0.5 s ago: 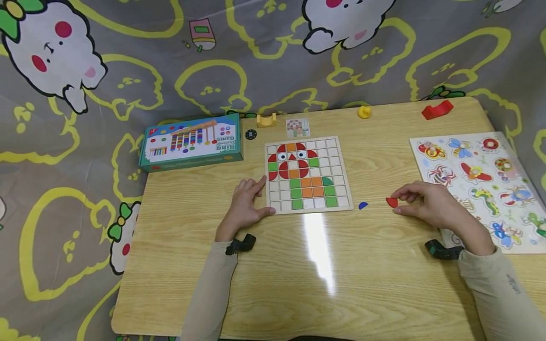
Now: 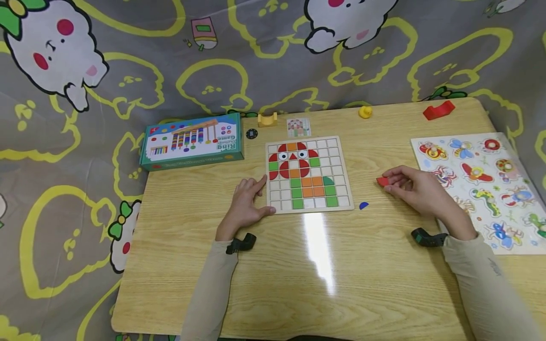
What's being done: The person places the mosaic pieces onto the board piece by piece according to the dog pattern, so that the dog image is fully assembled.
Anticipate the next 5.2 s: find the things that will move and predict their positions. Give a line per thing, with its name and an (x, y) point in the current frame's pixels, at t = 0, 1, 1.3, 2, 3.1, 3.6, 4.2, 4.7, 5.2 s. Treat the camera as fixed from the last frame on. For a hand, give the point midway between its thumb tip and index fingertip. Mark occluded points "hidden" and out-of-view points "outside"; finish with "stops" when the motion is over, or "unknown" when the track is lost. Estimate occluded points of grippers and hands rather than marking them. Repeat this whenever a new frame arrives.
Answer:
red quarter-circle mosaic piece: (382, 182) (315, 170) stops
blue semicircle mosaic piece: (363, 205) (363, 205) (363, 205) (363, 205) (364, 205) (362, 185) (342, 179) stops
right hand: (391, 182) (325, 170) (326, 169) (369, 176) (374, 205) (373, 186) (352, 180) stops

